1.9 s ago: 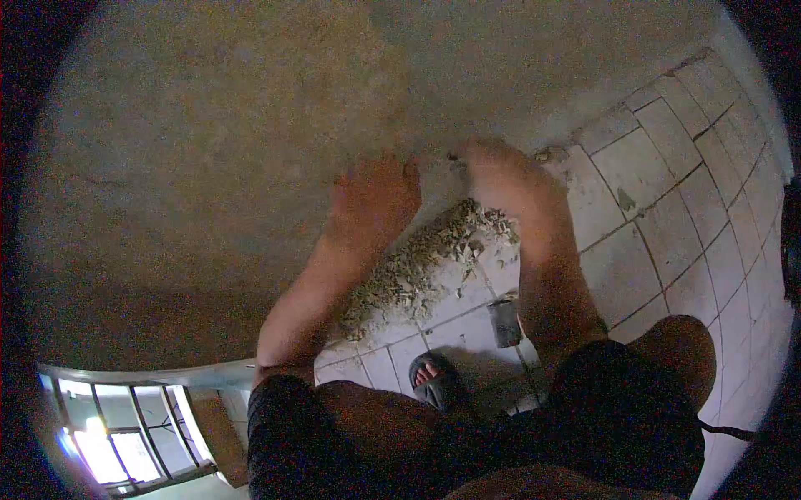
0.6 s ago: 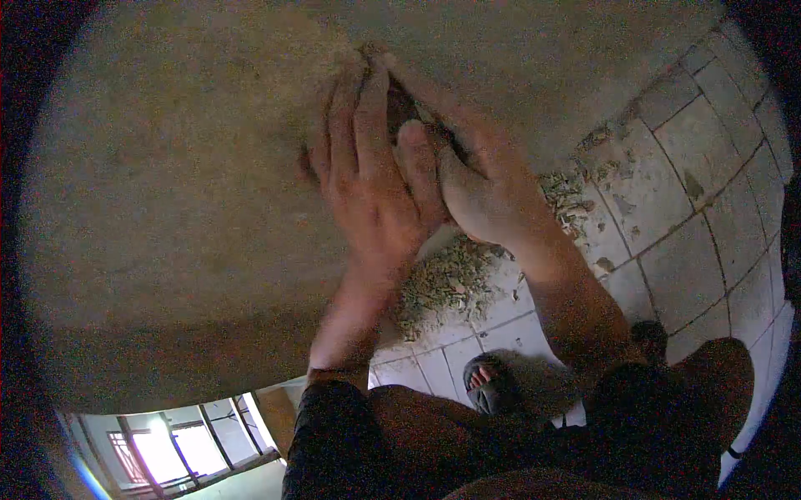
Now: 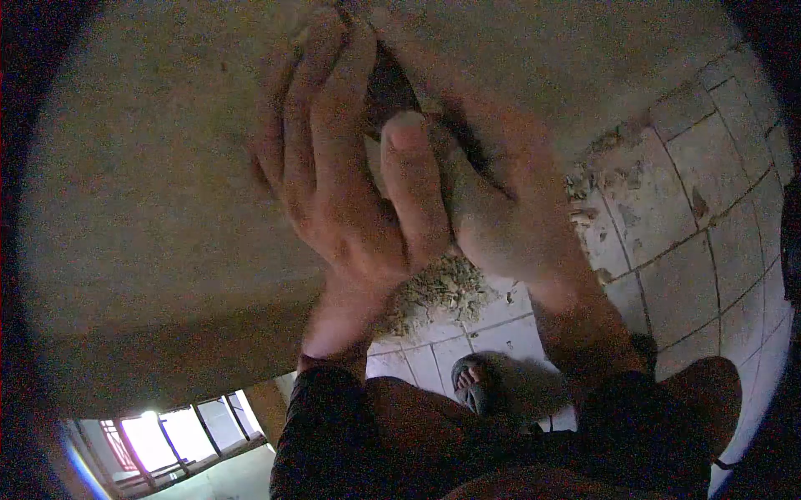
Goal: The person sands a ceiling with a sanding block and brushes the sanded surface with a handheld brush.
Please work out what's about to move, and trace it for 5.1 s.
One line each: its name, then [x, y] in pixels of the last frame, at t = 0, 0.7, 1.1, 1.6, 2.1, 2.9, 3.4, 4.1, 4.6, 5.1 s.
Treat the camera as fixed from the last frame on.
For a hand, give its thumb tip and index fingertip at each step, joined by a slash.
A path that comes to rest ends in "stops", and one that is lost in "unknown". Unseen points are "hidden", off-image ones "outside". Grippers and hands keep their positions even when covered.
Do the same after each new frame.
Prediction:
metal scraper with wooden handle: [394, 90] [402, 81] [395, 62] outside [435, 106] [422, 124] [402, 94] [422, 133] [418, 111] [410, 62]
right hand: [415, 135]/[387, 46] [417, 117]/[391, 33] [400, 100]/[382, 11] [407, 45]/outside [447, 165]/[421, 124] [425, 142]/[405, 57] [411, 114]/[384, 26] [417, 157]/[395, 58] [425, 133]/[401, 40] [402, 91]/outside

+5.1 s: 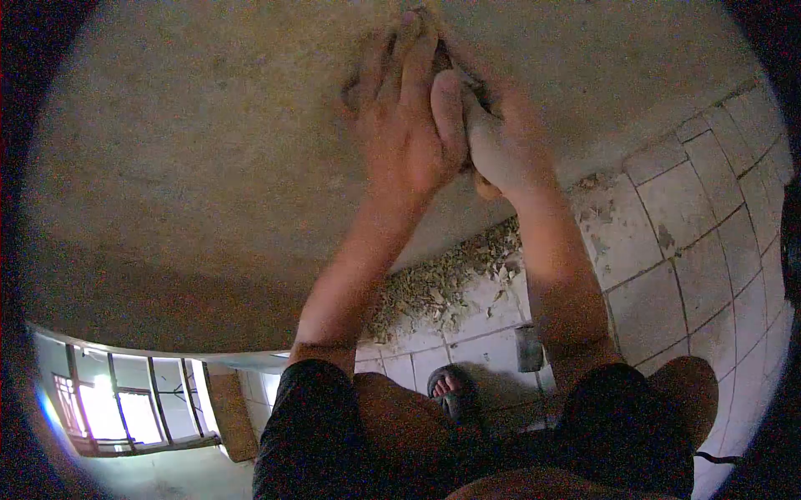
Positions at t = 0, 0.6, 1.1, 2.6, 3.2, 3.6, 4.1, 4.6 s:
metal scraper with wooden handle: [451, 67] [444, 78] [436, 55] [383, 74] [446, 79] [405, 48] [406, 34] [415, 39]
left hand: [451, 81]/[428, 36] [439, 90]/[425, 42] [432, 62]/[419, 18] outside [426, 81]/[413, 38] [379, 37]/outside [381, 30]/outside [387, 30]/[385, 11]
right hand: [445, 78]/[441, 40] [441, 87]/[439, 48] [435, 68]/[437, 34] [403, 50]/[383, 5] [431, 88]/[433, 34] [384, 39]/outside [392, 26]/outside [390, 42]/outside

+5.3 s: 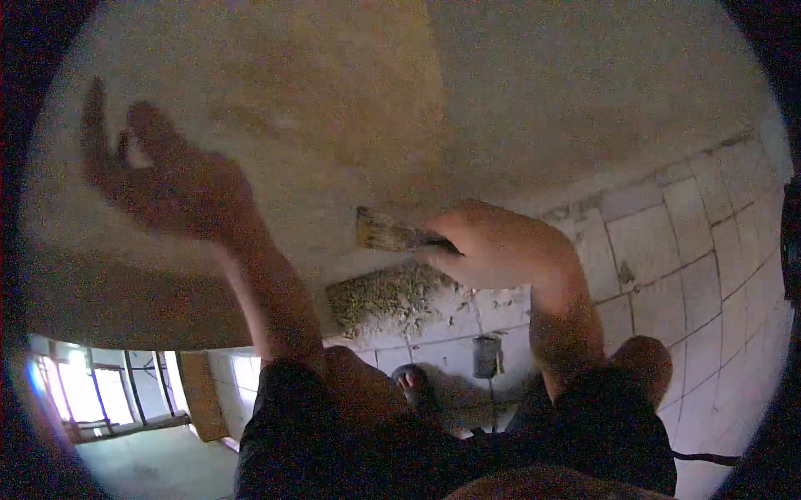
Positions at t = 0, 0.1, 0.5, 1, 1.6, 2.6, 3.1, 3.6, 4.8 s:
metal scraper with wooden handle: [407, 236] [414, 206] [535, 323] hidden [686, 2] [459, 98] [432, 50] outside [397, 13]
left hand: [150, 95]/[112, 85] [183, 58]/[146, 48] [194, 26]/[166, 30] [103, 116]/[76, 130] unknown
right hand: [425, 266]/[414, 241] [437, 244]/[428, 214] [542, 343]/[531, 314] unknown

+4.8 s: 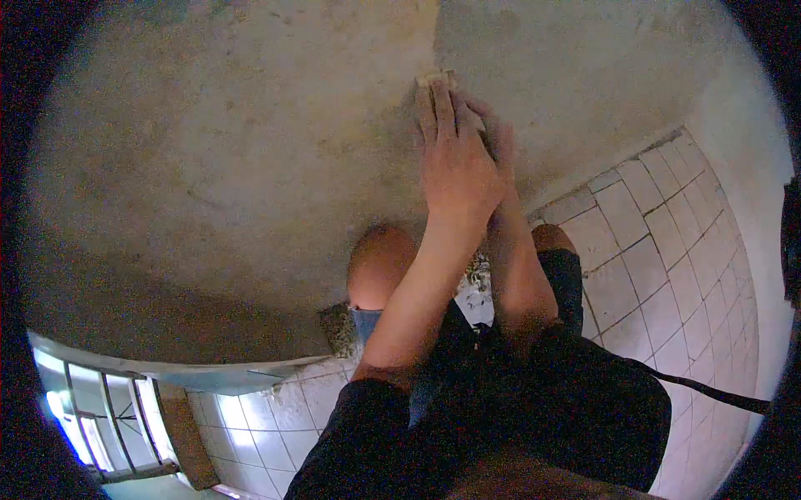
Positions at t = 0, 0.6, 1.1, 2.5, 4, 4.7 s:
metal scraper with wooden handle: [453, 110] [464, 108] [464, 134] [476, 17] [460, 25] [479, 159]
left hand: [504, 132]/[450, 91] [519, 132]/[459, 94] [506, 154]/[462, 121] [515, 10]/outside [525, 48]/[449, 4] [514, 156]/[463, 133]

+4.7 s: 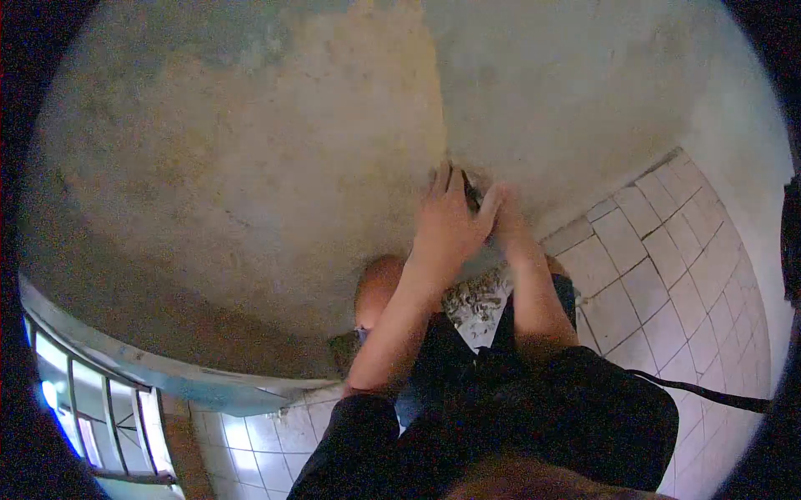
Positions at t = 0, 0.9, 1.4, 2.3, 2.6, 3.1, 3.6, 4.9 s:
metal scraper with wooden handle: [471, 191] [465, 140] [460, 125] [445, 190] [433, 163] [439, 147] [455, 98] [461, 98]
left hand: [495, 185]/[455, 170] [482, 139]/[452, 108] [478, 126]/[448, 94] [460, 186]/[441, 157] [451, 164]/[428, 131] [467, 145]/[439, 111] [486, 95]/[451, 59] [489, 94]/[451, 57]
right hand: [482, 189]/[479, 177] [476, 132]/[458, 120] [473, 117]/[451, 106] [446, 187]/[438, 170] [446, 156]/[430, 140] [456, 143]/[435, 134] [478, 84]/[457, 77] [472, 89]/[456, 80]

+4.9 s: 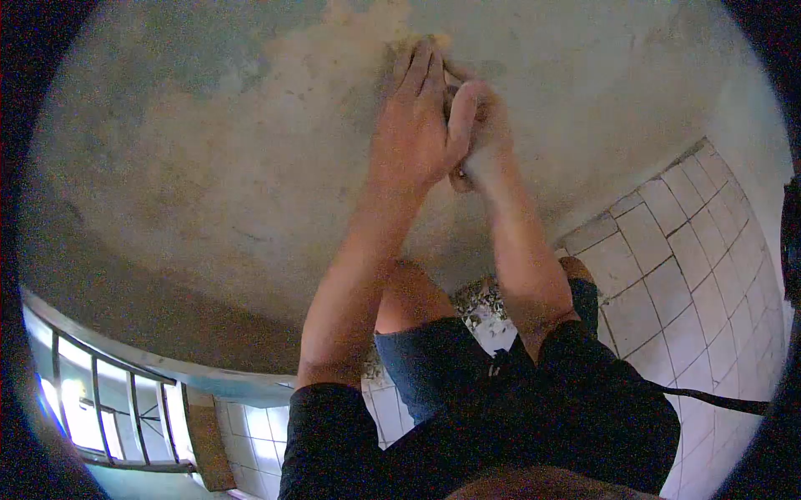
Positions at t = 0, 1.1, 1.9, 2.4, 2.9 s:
metal scraper with wooden handle: [447, 97] [451, 91] [438, 88] [434, 95] [435, 83]
left hand: [474, 92]/[430, 52] [479, 83]/[431, 44] [467, 79]/[416, 44] [466, 83]/[413, 48] [452, 63]/[421, 38]
right hand: [459, 86]/[445, 75] [449, 77]/[434, 86] [433, 73]/[420, 79] [432, 75]/[418, 66] [452, 58]/[427, 51]

